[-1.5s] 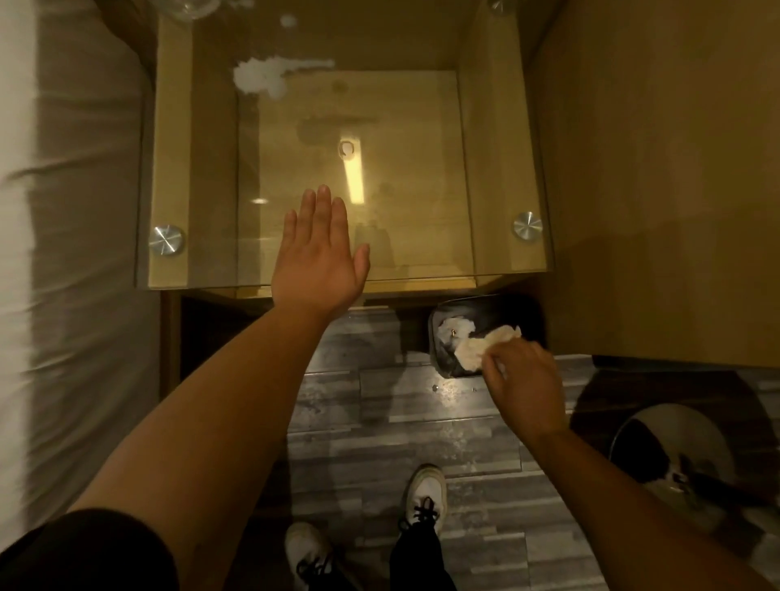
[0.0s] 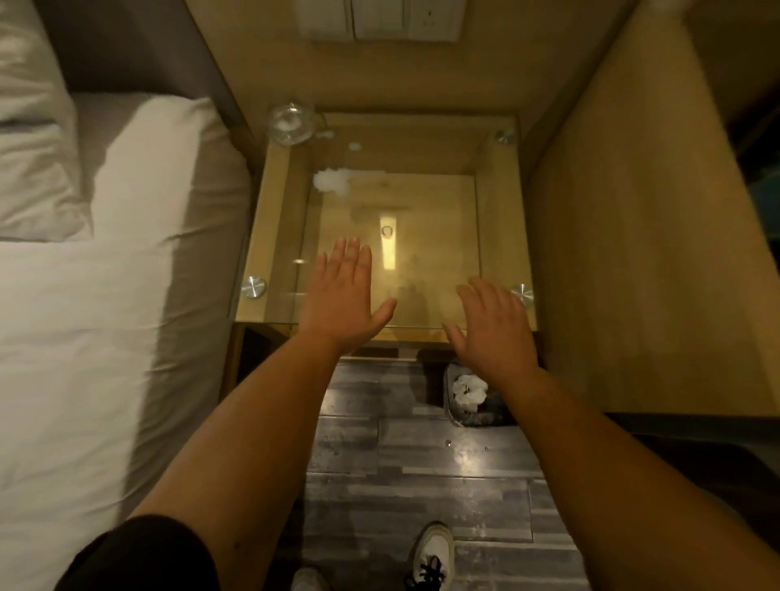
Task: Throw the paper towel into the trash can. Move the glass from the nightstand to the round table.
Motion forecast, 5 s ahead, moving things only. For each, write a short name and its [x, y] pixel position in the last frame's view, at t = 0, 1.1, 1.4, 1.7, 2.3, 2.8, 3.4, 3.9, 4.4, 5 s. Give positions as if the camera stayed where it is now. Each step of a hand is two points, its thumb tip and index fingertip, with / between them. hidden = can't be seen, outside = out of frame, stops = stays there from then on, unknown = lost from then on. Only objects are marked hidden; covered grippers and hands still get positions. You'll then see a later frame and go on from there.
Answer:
round clear glass dish: [291, 122] [291, 122] [291, 122] [295, 125] [313, 125] [406, 198] [696, 543] outside outside outside
left hand: [393, 293]/[362, 244] [287, 158]/[257, 120] [290, 152]/[256, 109] [293, 142]/[263, 100] [310, 143]/[283, 95] [388, 227]/[387, 152] outside/[711, 494] outside outside outside
right hand: [448, 322]/[461, 292] [301, 159]/[326, 121] [299, 142]/[320, 101] [300, 147]/[315, 99] [316, 144]/[333, 96] [390, 229]/[443, 187] [665, 583]/[778, 583] outside outside outside

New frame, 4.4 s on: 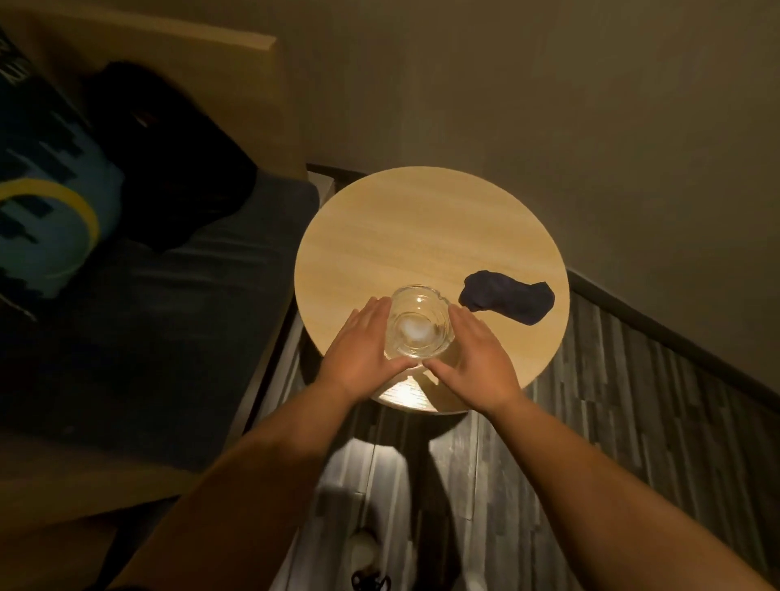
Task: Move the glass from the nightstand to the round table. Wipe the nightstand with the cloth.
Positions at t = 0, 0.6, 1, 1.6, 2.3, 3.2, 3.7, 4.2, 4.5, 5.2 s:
round clear glass dish: [419, 322] [416, 308] [415, 306] [410, 306] [410, 306] [410, 306] hidden hidden hidden hidden
dark blue cloth: [507, 296] [507, 296] [507, 296] [507, 296] [529, 284] outside outside outside outside outside
left hand: [420, 357]/[387, 294] [418, 333]/[389, 281] [416, 334]/[389, 281] [495, 305]/[493, 261] [510, 286]/[509, 273] outside outside outside outside outside
right hand: [422, 355]/[443, 299] [419, 331]/[432, 291] [420, 333]/[438, 294] [507, 366]/[517, 331] [503, 376]/[513, 351] outside outside outside outside outside

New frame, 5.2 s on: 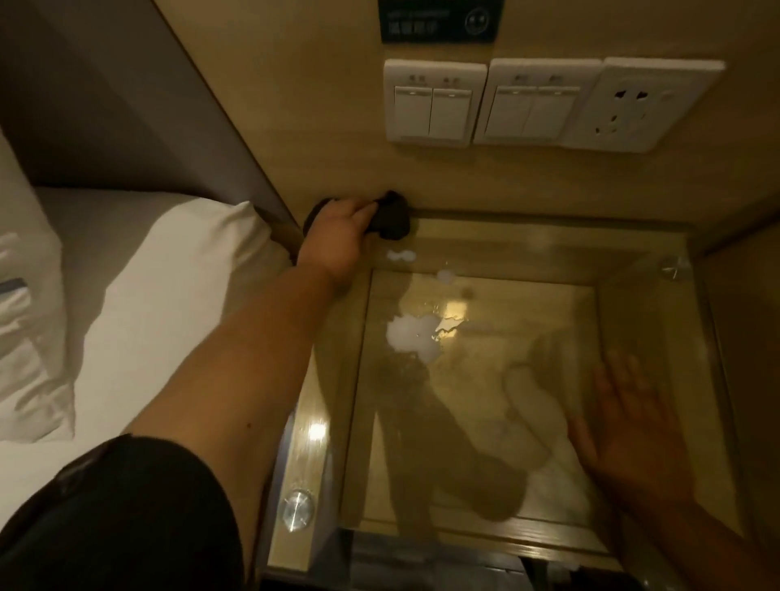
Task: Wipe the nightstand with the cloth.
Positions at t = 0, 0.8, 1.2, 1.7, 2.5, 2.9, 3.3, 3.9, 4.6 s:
dark blue cloth: [375, 217] [339, 507] outside [426, 217] [410, 519] outside [442, 299] [491, 343] outside
left hand: [369, 228]/[370, 201] [339, 550]/[353, 495] outside [415, 227]/[419, 207] [410, 557]/[419, 503] outside [431, 313]/[435, 301] [492, 366]/[499, 333] outside
right hand: [568, 405]/[598, 368] [572, 413]/[597, 365] [573, 413]/[597, 370] [575, 413]/[599, 367] [576, 410]/[596, 365] [580, 411]/[598, 363] [576, 412]/[595, 368] [576, 415]/[595, 367] [643, 433]/[648, 388]

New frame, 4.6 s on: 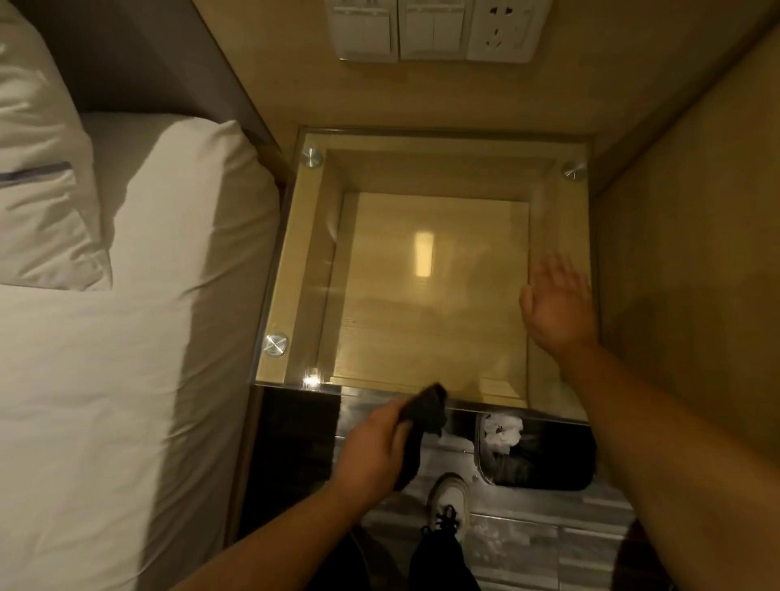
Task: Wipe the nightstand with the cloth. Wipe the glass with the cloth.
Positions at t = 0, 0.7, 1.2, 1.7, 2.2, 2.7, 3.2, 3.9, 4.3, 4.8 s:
dark blue cloth: [419, 425] [486, 154] [470, 257] [466, 377] [465, 400] [503, 457] outside outside outside outside
left hand: [409, 418]/[421, 396] [482, 163]/[487, 141] [471, 271]/[483, 244] [460, 405]/[479, 365] [458, 417]/[484, 382] [473, 449]/[496, 419] outside outside outside outside
right hand: [527, 284]/[539, 257] [525, 292]/[542, 261] [528, 292]/[540, 262] [530, 289]/[540, 260] [541, 328]/[542, 306] [490, 479]/[504, 410] outside outside outside outside

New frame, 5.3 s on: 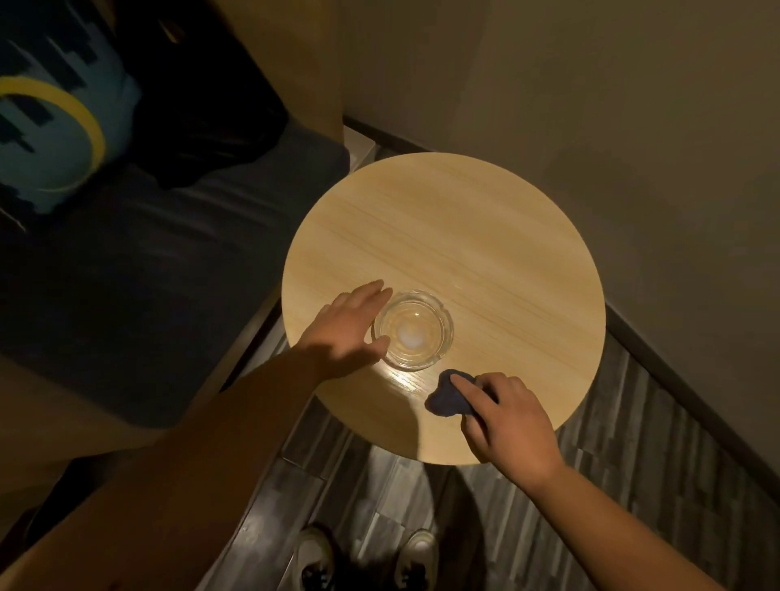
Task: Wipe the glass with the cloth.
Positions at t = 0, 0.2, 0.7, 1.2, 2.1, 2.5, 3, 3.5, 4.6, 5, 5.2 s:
dark blue cloth: [453, 394] [453, 393] [437, 340] [405, 344] [413, 340] [406, 347] [393, 341] [395, 321] [391, 335] [394, 335] [415, 325]
left hand: [388, 335]/[390, 282] [391, 338]/[390, 286] [386, 346]/[383, 302] [385, 345]/[383, 300] [386, 355]/[383, 307] [399, 349]/[383, 309] [388, 352]/[384, 305] [387, 351]/[381, 303] [391, 353]/[383, 318] stops
right hand: [473, 419]/[459, 379] [467, 416]/[459, 377] [449, 352]/[439, 325] [403, 339]/[411, 322] [420, 338]/[412, 320] [410, 347]/[405, 330] [398, 343]/[395, 333] [409, 325]/[400, 309] [400, 345]/[392, 333] [400, 345]/[394, 325] [424, 327]/[423, 314]

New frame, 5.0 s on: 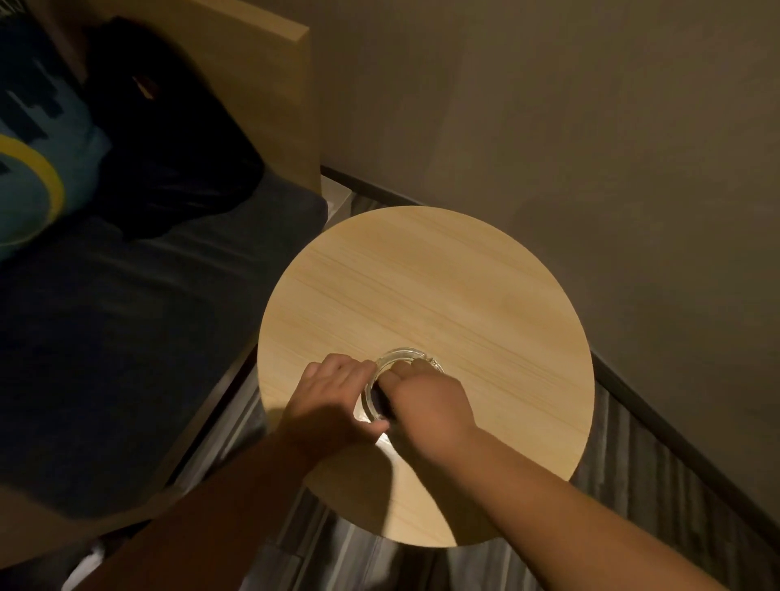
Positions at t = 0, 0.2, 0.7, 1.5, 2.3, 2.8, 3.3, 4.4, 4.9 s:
round clear glass dish: [403, 389] [404, 391] [405, 388] [410, 384] [418, 384] [417, 382] [417, 370] [418, 413] [411, 406]
dark blue cloth: [381, 398] [404, 387] [405, 398] [481, 407] [457, 405] [453, 416] [459, 389] [452, 403] [441, 402]
left hand: [384, 420]/[371, 376] [383, 421]/[373, 375] [401, 407]/[371, 380] [391, 415]/[379, 365] [397, 385]/[398, 334] [375, 376]/[375, 391] [386, 358]/[375, 354] [420, 368]/[409, 372] [385, 394]/[375, 404]
right hand: [389, 410]/[382, 388] [413, 389]/[412, 373] [420, 392]/[413, 384] [480, 372]/[480, 377] [454, 362]/[458, 373] [458, 367]/[447, 380] [447, 344]/[446, 357] [426, 369]/[430, 384] [439, 380]/[440, 380]

